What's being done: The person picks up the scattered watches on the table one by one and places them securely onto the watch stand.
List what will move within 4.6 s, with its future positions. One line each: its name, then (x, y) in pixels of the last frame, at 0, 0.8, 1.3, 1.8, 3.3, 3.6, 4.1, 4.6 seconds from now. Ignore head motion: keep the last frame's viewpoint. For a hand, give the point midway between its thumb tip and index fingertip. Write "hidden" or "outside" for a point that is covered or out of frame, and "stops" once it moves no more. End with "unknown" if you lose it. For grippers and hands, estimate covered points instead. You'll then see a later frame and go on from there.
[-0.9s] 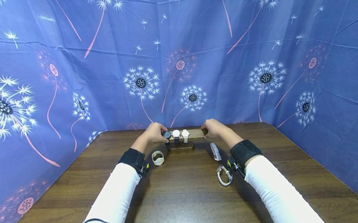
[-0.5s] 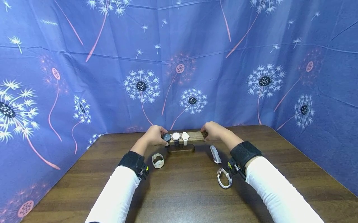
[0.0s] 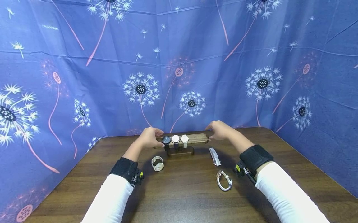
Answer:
watch with silver mesh strap: (215, 157) (215, 157) (215, 158) hidden (185, 151) (184, 151) (186, 151) (187, 149)
left hand: (167, 140) (161, 156) (161, 157) (171, 156) (186, 148) stops
right hand: (211, 135) (217, 152) (216, 154) unknown

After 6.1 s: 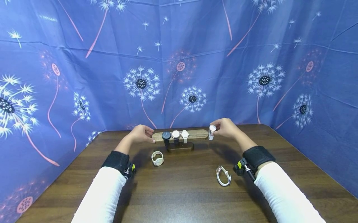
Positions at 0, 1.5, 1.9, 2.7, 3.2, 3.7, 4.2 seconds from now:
watch with silver mesh strap: (212, 131) (205, 134) (199, 135) (193, 135) stops
right hand: (215, 130) (207, 134) (202, 135) (194, 136) stops

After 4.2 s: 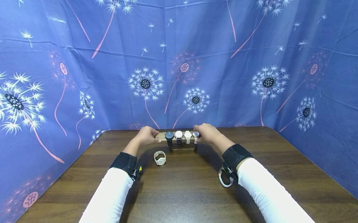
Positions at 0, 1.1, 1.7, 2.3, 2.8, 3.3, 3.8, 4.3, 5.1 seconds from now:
cream plastic watch: (160, 159) (160, 159) (161, 159) (162, 159) (172, 155) (182, 151) (187, 138) (186, 137) (179, 137)
left hand: (162, 138) (160, 144) (163, 159) (163, 161) (175, 154) (183, 148) (188, 140) (190, 140) (184, 137)
right hand: (198, 138) (214, 141) (214, 148) (209, 152) (200, 154) (189, 155) (194, 147) (190, 149) (192, 142)

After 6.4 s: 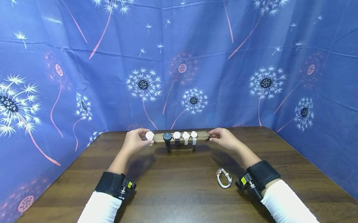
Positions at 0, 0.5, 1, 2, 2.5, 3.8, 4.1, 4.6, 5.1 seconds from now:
cream plastic watch: (150, 136) (152, 137) (154, 138) (156, 139) stops
left hand: (153, 137) (156, 137) (158, 139) (161, 139) (163, 139) (161, 137) (163, 145) (161, 150) (152, 145)
right hand: (213, 137) (208, 136) (208, 136) (208, 136) (207, 136) (212, 136) (222, 146) (224, 167) (223, 174)

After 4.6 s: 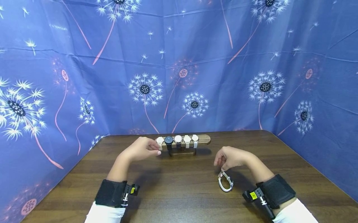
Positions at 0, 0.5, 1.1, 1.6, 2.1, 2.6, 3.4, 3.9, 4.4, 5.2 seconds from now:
rose-gold watch with white strap: (225, 181) (222, 180) (211, 165) (192, 141) (192, 141) (191, 134) (198, 129) (218, 131) (213, 138) (203, 138)
left hand: (163, 152) (154, 147) (165, 141) (191, 132) (196, 139) (191, 134) (186, 129) (154, 129) (157, 140) (158, 140)
right hand: (224, 170) (224, 176) (214, 160) (199, 133) (199, 133) (193, 136) (202, 129) (221, 129) (216, 136) (206, 137)

